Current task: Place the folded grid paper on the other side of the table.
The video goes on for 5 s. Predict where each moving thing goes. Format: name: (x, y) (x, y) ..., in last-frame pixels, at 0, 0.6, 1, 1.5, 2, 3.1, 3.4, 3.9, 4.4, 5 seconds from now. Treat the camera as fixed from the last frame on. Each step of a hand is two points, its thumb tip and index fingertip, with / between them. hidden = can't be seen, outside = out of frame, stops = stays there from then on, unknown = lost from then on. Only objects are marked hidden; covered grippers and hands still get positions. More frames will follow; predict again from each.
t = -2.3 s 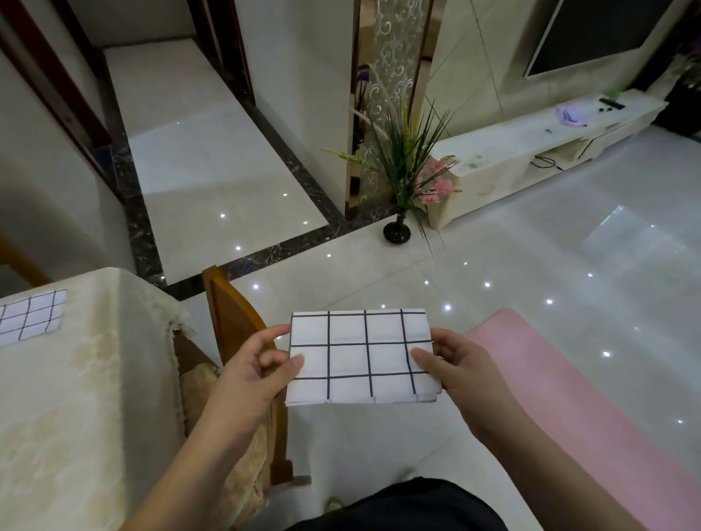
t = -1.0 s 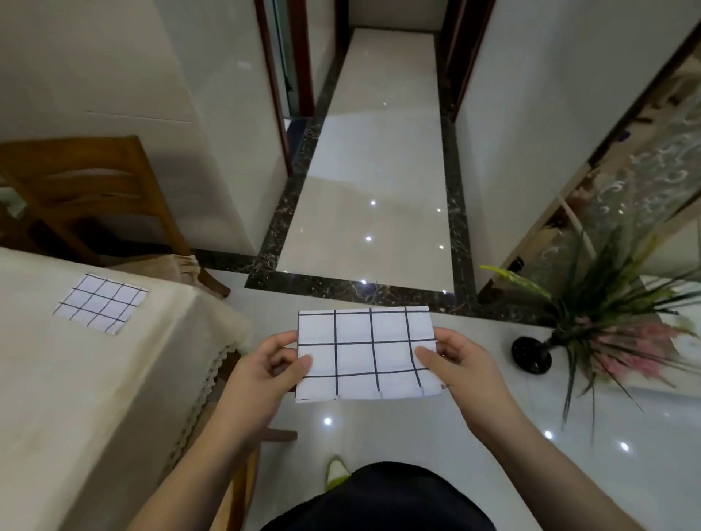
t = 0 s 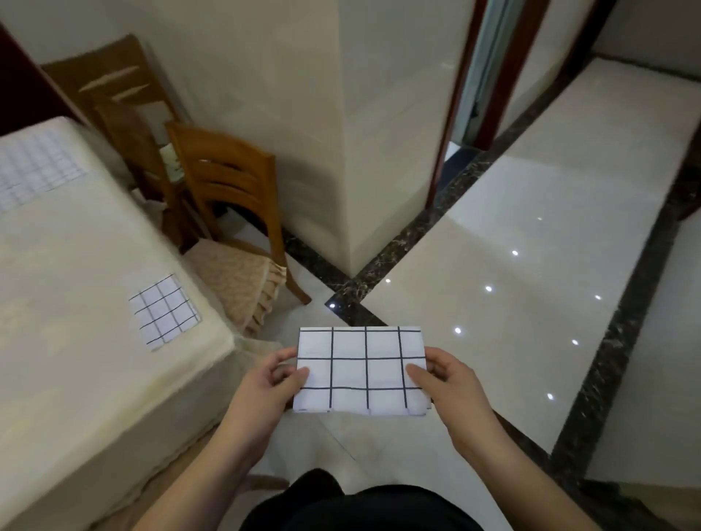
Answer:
small folded grid paper: (361, 370) (268, 279) (207, 260) (165, 275) (165, 306) stops
left hand: (306, 371)/(306, 352) (223, 293)/(221, 286) (168, 285)/(160, 281) (152, 311)/(155, 312) (170, 330)/(171, 329) (178, 315)/(154, 342) (187, 317)/(158, 356) (160, 342)/(139, 371) (215, 377)/(222, 412) (364, 496)/outside
right hand: (409, 369)/(406, 351) (301, 260)/(296, 250) (232, 235)/(227, 231) (167, 247)/(160, 247) (151, 285)/(149, 289) (169, 304)/(145, 313) (155, 289)/(129, 296) (152, 290)/(129, 300) (178, 337)/(160, 351) (292, 470)/(279, 480)

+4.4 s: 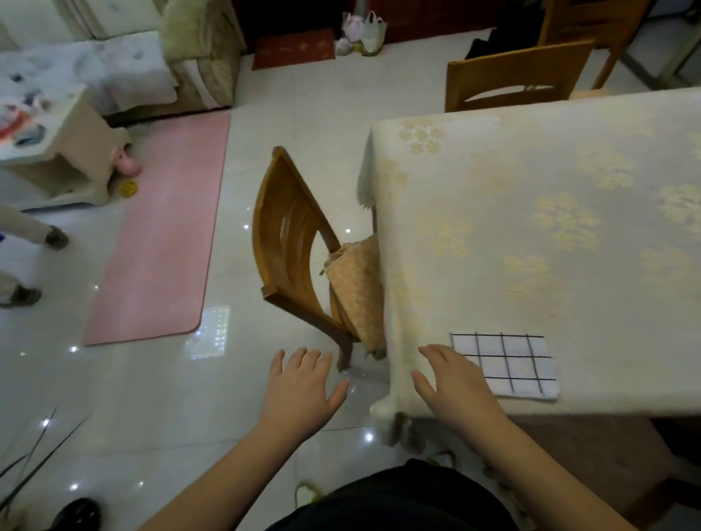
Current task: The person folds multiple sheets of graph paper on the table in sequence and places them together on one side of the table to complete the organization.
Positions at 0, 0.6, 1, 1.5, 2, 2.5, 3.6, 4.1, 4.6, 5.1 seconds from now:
left hand: (344, 379)/(326, 367) (127, 442)/(149, 408) (103, 420)/(125, 383) (93, 270)/(104, 267) (64, 156)/(80, 157) (106, 77)/(120, 83) outside outside outside outside
right hand: (413, 367)/(418, 343) (206, 398)/(226, 382) (160, 371)/(183, 339) (129, 239)/(151, 217) (95, 140)/(125, 138) (132, 74)/(165, 88) outside outside outside outside

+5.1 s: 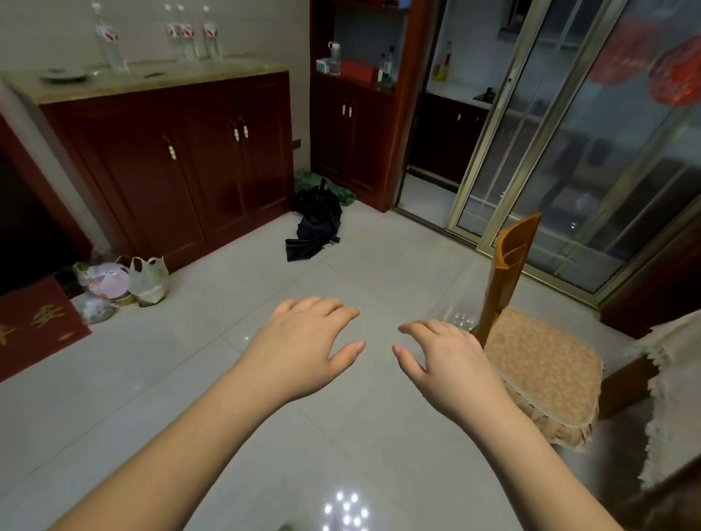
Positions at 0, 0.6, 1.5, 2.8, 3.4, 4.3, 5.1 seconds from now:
left hand: (368, 338)/(361, 306) (348, 229)/(353, 223) (395, 146)/(396, 154) (491, 126)/(499, 126) (524, 121)/(528, 132) (652, 159)/(660, 168) outside
right hand: (394, 340)/(396, 321) (377, 254)/(382, 250) (410, 163)/(414, 164) (493, 136)/(497, 142) (530, 138)/(538, 143) (644, 172)/(659, 176) outside

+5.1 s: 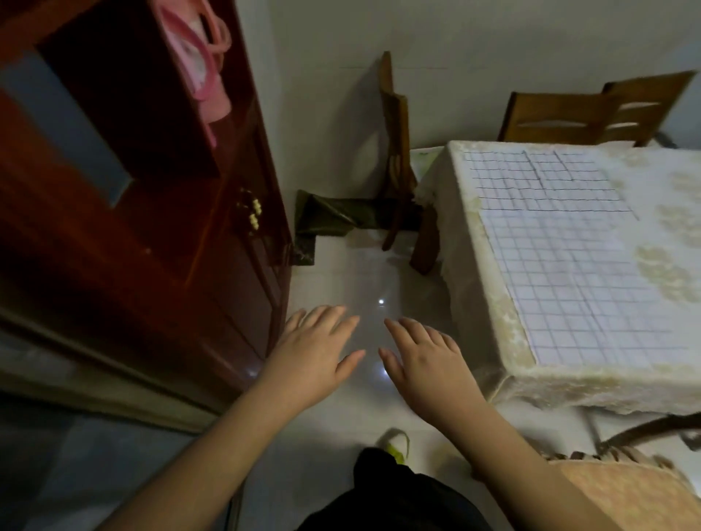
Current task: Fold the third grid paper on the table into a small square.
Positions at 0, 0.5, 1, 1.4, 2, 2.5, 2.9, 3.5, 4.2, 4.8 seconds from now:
white grid paper sheet: (575, 282) (575, 282) (575, 282) (575, 282) (575, 282) (575, 282) (563, 267) (543, 257) (567, 240) (557, 277)
left hand: (359, 351)/(347, 326) (453, 229)/(454, 209) (466, 164)/(472, 166) (505, 168)/(515, 170) (540, 206)/(544, 212) (532, 217)/(536, 220) (539, 205)/(544, 211) (536, 185)/(554, 192) (584, 204)/(616, 207) (596, 280)/(621, 288)
right hand: (381, 347)/(386, 321) (460, 238)/(463, 243) (480, 187)/(490, 185) (516, 191)/(531, 195) (548, 234)/(563, 243) (534, 246)/(561, 257) (530, 243)/(557, 255) (546, 232)/(557, 250) (576, 253)/(570, 257) (614, 321)/(600, 327)

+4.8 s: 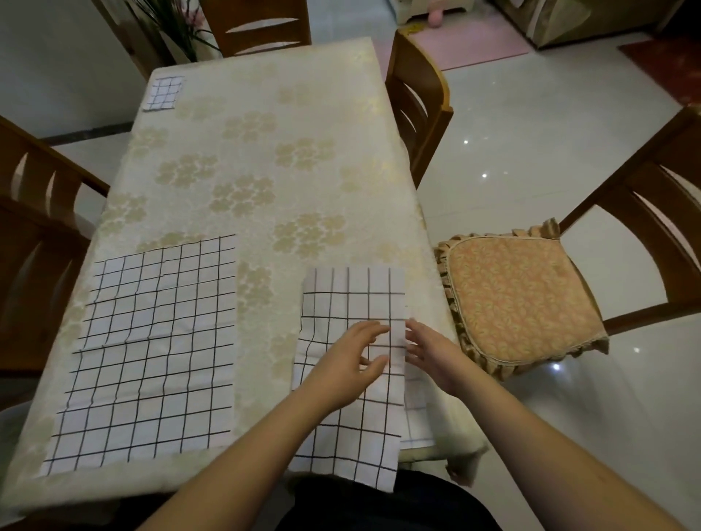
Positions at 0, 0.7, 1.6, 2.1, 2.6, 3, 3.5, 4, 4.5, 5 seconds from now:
white grid paper sheet: (350, 370) (357, 364) (344, 361) (340, 362) (340, 358) (344, 361) (339, 349) (334, 343) (334, 333) (317, 337)
left hand: (387, 353)/(390, 323) (302, 354)/(287, 348) (301, 351)/(287, 353) (279, 358)/(285, 357) (277, 325)/(279, 324) (282, 296)/(283, 296) (283, 285)/(283, 277) (279, 265)/(278, 265) (276, 261)/(276, 251) (264, 283)/(263, 286)
right hand: (408, 320)/(400, 323) (405, 319)/(403, 305) (366, 354)/(369, 321) (320, 389)/(327, 349) (306, 379)/(323, 344) (318, 370)/(329, 352) (327, 364)/(334, 339) (325, 360)/(331, 333) (307, 373)/(313, 338) (315, 374)/(327, 339)

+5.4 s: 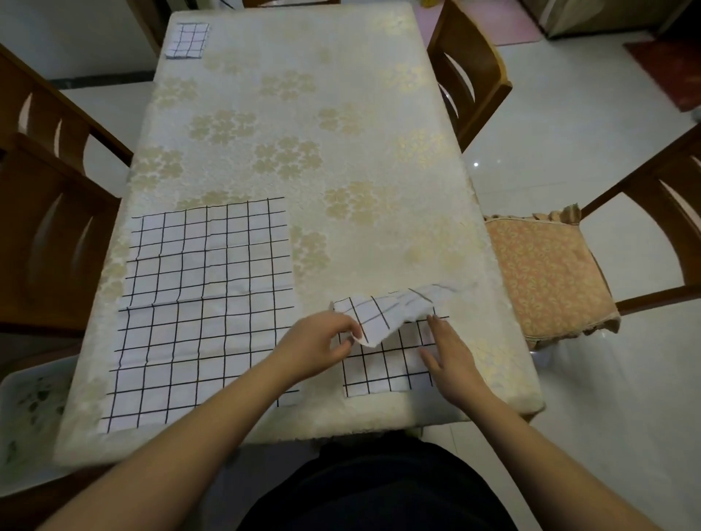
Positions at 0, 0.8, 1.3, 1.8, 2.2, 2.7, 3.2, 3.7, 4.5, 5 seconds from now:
white grid paper sheet: (396, 334) (396, 342) (396, 343) (394, 342) (392, 344) (390, 342) (375, 337) (370, 332) (402, 340) (399, 336)
left hand: (349, 340)/(361, 335) (347, 356)/(353, 349) (345, 307)/(335, 294) (342, 306)/(341, 300) (346, 299)/(343, 299) (351, 325)/(346, 330) (326, 332)/(320, 328) (326, 313)/(324, 307) (407, 360)/(407, 352) (416, 360)/(417, 353)
right hand: (421, 346)/(428, 316) (450, 351)/(460, 333) (451, 352)/(454, 328) (389, 341)/(386, 313) (397, 386)/(385, 355) (397, 382)/(382, 357) (407, 362)/(399, 339) (400, 362)/(393, 348) (447, 320)/(441, 312) (431, 312)/(428, 302)

